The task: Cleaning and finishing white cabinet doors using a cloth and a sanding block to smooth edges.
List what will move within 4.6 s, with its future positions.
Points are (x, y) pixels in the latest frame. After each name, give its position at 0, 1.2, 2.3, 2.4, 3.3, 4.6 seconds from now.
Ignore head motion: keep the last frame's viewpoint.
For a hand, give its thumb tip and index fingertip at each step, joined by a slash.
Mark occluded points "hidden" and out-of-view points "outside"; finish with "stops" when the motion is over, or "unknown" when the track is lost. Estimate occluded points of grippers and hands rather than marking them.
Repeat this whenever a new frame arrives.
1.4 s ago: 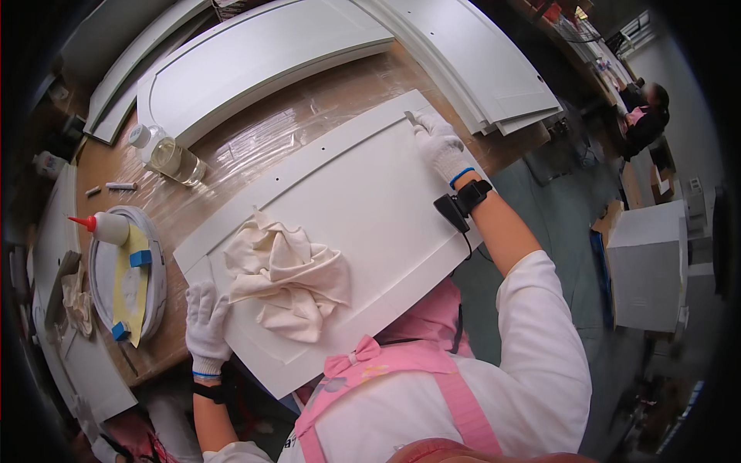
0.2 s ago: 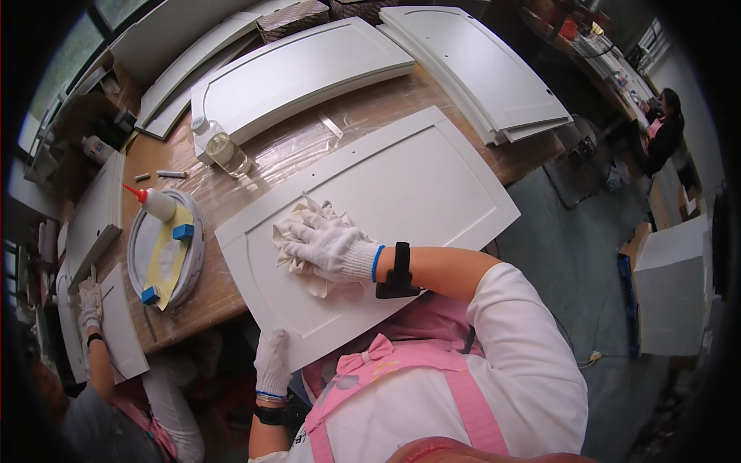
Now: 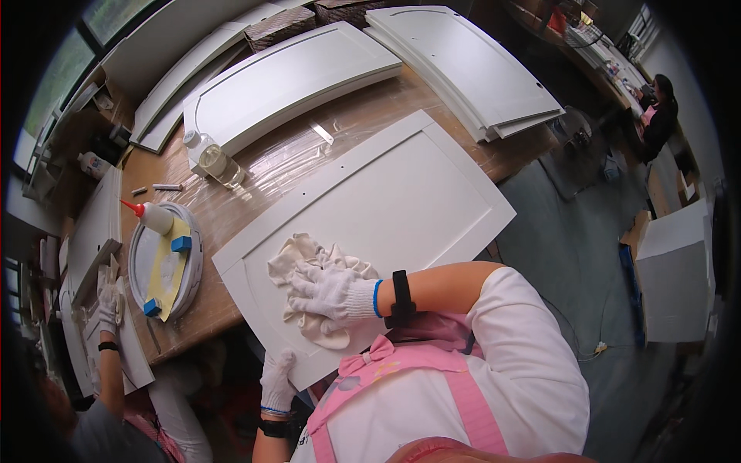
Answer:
cream cleaning cloth: (318, 287) (496, 168) (388, 314) (446, 231) (420, 183) (375, 180)
white cabinet door: (368, 237) (364, 252) (363, 256) (354, 258) (358, 259) (369, 249)
left hand: (287, 351)/(284, 336) (276, 366)/(278, 358) (266, 382)/(270, 375) (255, 381)/(259, 375) (294, 316)/(297, 310) (279, 336)/(276, 329)
right hand: (325, 325)/(295, 301) (500, 175)/(500, 157) (413, 321)/(398, 316) (466, 249)/(461, 239) (435, 193)/(432, 176) (366, 195)/(372, 163)

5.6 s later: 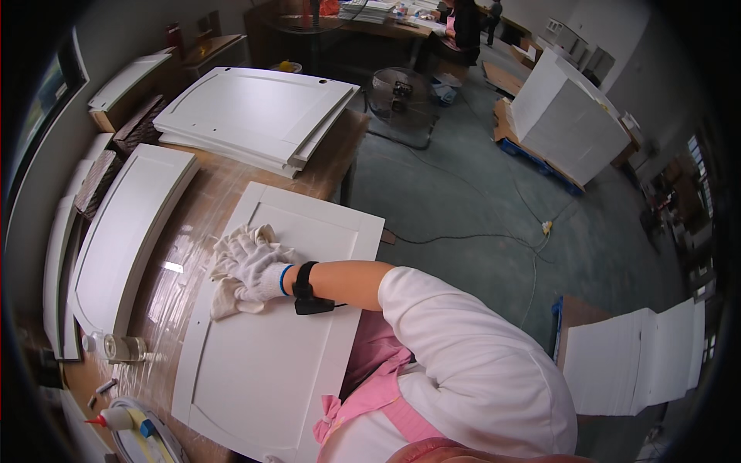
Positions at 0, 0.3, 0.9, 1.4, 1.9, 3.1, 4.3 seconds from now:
cream cleaning cloth: (243, 270) (242, 269) (246, 263) (227, 319) (220, 411) (220, 406) (218, 403)
white cabinet door: (281, 322) (279, 321) (276, 339) (268, 343) (283, 314) (321, 314) (306, 312)
left hand: outside/(273, 457) outside/(276, 456) (278, 455)/(279, 443) (289, 456)/(295, 442) (301, 462)/(313, 455) outside outside
right hand: (239, 293)/(227, 260) (240, 293)/(226, 260) (248, 280)/(233, 245) (229, 336)/(210, 304) (220, 421)/(207, 418) (220, 421)/(207, 416) (214, 415)/(211, 411)

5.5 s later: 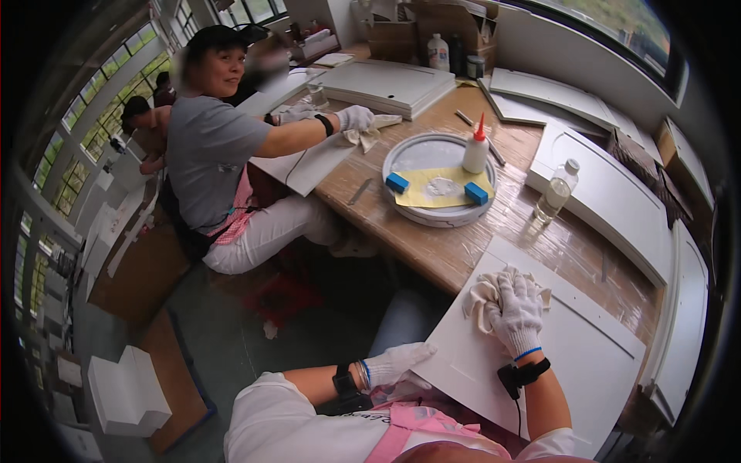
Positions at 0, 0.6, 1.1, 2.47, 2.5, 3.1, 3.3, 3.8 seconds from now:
cream cleaning cloth: (500, 299) (557, 313) (530, 303) (574, 381) (547, 374) (624, 455) (537, 404) (629, 417)
white cabinet door: (535, 353) (536, 339) (528, 339) (534, 362) (535, 362) (554, 375) (556, 371) (568, 373)
left hand: (431, 347)/(437, 353) (435, 348)/(443, 354) (406, 325)/(436, 344) (426, 345)/(428, 342) (424, 344)/(424, 340) (423, 338)/(423, 333) (410, 336)/(411, 330) (402, 375)/(424, 362)
right hand: (493, 304)/(505, 276) (561, 320)/(570, 291) (526, 306)/(548, 283) (556, 409)/(566, 391) (530, 400)/(534, 379) (615, 461)/(625, 453) (515, 427)/(515, 413) (616, 424)/(627, 413)

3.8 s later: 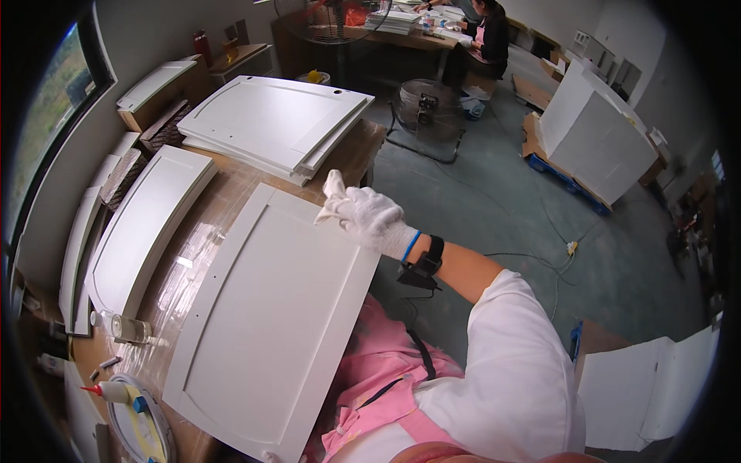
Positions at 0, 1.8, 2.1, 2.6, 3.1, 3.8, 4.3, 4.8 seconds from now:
cream cleaning cloth: (336, 201) (271, 296) (256, 315) (254, 317) (242, 348) (245, 353) stops
white cabinet door: (272, 318) (264, 328) (260, 332) (260, 331) stops
left hand: outside/(288, 452) (249, 458)/(261, 446) (247, 462)/(255, 454) (284, 459)/(248, 460) (284, 459)/(246, 458) (277, 459)/(246, 457) (258, 458)/(233, 461) (296, 435)/(258, 422)
right hand: (342, 219)/(331, 207) (296, 306)/(268, 298) (282, 353)/(249, 338) (301, 370)/(261, 351) (270, 378)/(239, 349) (300, 373)/(277, 372) (287, 376)/(266, 372) (280, 368)/(261, 365)

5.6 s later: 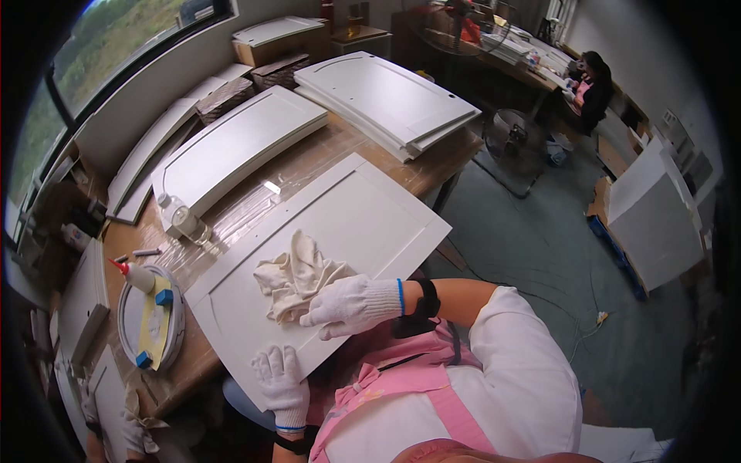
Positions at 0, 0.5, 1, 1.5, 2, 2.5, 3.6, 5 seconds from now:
blue sanding block: (163, 297) (163, 297) (169, 292) (151, 299) (150, 301) (150, 304) (153, 282) (454, 219)
left hand: (295, 370)/(286, 349) (302, 365)/(293, 345) (311, 362)/(301, 342) (314, 359)/(303, 340) (318, 357)/(305, 339) (320, 356)/(305, 338) (317, 359)/(304, 340) (294, 370)/(291, 341)
right hand: (326, 337)/(306, 322) (227, 318)/(218, 307) (172, 296)/(175, 278) (158, 297)/(152, 291) (153, 299)/(141, 290) (152, 302)/(140, 298) (152, 269)/(152, 268) (466, 211)/(451, 210)

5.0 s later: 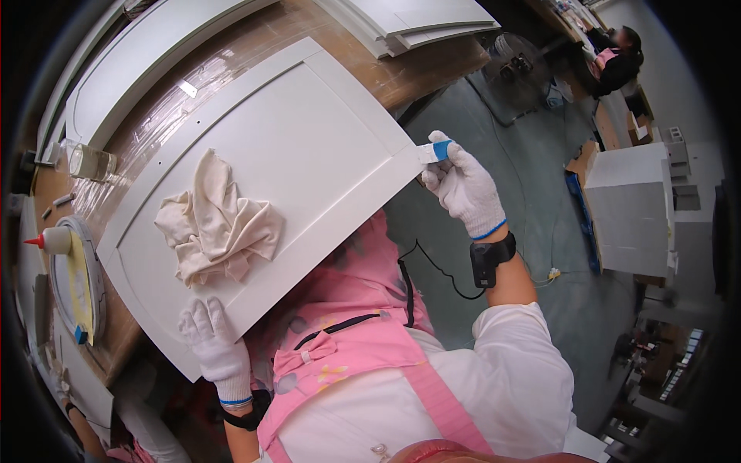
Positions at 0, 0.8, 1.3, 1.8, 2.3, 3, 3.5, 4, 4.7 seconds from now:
blue sanding block: (435, 152) (406, 152) (404, 152) (407, 155) (402, 138) (373, 139) (367, 138) (329, 158) (331, 161)
left hand: (219, 330)/(210, 299) (220, 329)/(212, 300) (219, 331)/(210, 299) (224, 329)/(214, 299) (231, 324)/(218, 298) (234, 309)/(218, 283) (240, 307)/(224, 279) (239, 302)/(223, 274) (241, 298)/(224, 270)
right hand: (455, 145)/(434, 137) (423, 163)/(404, 141) (421, 164)/(399, 141) (419, 164)/(400, 142) (411, 148)/(409, 115) (373, 152)/(378, 112) (369, 153)/(376, 110) (340, 170)/(326, 141) (345, 171)/(328, 140)

